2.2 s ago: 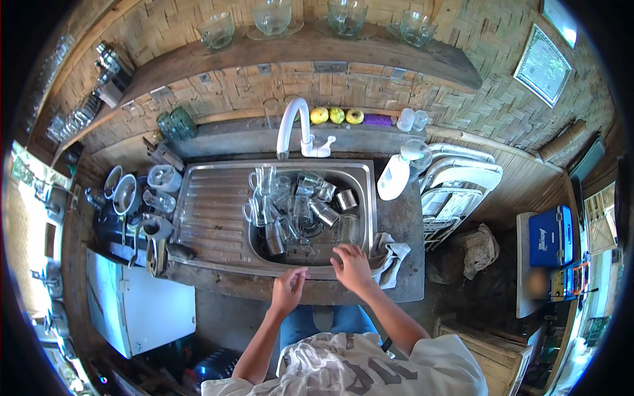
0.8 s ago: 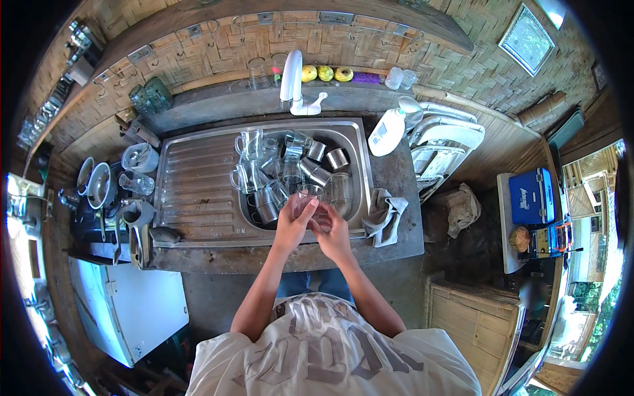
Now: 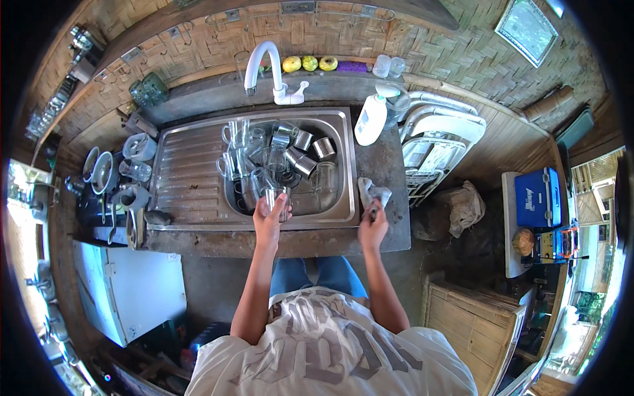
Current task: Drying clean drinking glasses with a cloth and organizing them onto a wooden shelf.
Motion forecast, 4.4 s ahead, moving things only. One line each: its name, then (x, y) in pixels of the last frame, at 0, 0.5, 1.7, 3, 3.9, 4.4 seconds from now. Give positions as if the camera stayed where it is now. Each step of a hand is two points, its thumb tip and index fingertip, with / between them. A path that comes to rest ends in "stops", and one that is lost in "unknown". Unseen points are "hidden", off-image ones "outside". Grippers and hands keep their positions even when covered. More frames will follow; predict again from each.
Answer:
clear drinking glass: (276, 201) (294, 229) (286, 207) (342, 194) (321, 201) (340, 210)
grey drying cloth: (373, 196) (378, 206) (331, 209) (351, 233) (337, 224) (352, 244)
left hand: (282, 197)/(277, 196) (294, 231)/(287, 224) (280, 200)/(286, 200) (353, 204)/(343, 186) (320, 192)/(317, 189) (345, 208)/(338, 191)
right hand: (367, 208)/(370, 201) (408, 206)/(390, 190) (336, 210)/(336, 200) (356, 233)/(350, 212) (333, 239)/(334, 235) (354, 240)/(340, 235)

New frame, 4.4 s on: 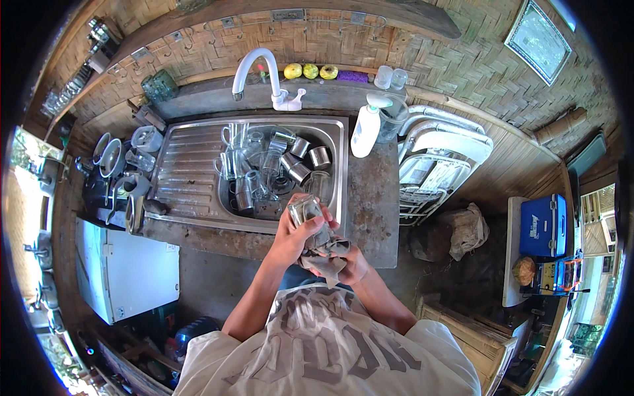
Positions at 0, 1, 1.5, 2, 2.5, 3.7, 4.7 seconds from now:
clear drinking glass: (309, 219) (302, 208) (304, 216) (309, 220) (312, 223) (252, 208) (246, 182)
grey drying cloth: (325, 255) (314, 243) (317, 235) (319, 257) (326, 251) (255, 237) (248, 222)
left hand: (319, 218)/(317, 201) (295, 203)/(308, 195) (296, 202)/(302, 196) (299, 220)/(313, 200) (303, 224)/(312, 218) (250, 194)/(264, 198) (242, 175)/(254, 172)
right hand: (328, 251)/(316, 245) (320, 229)/(307, 229) (316, 248)/(309, 227) (320, 247)/(310, 245) (327, 239)/(320, 236) (251, 240)/(257, 223) (259, 211)/(251, 206)

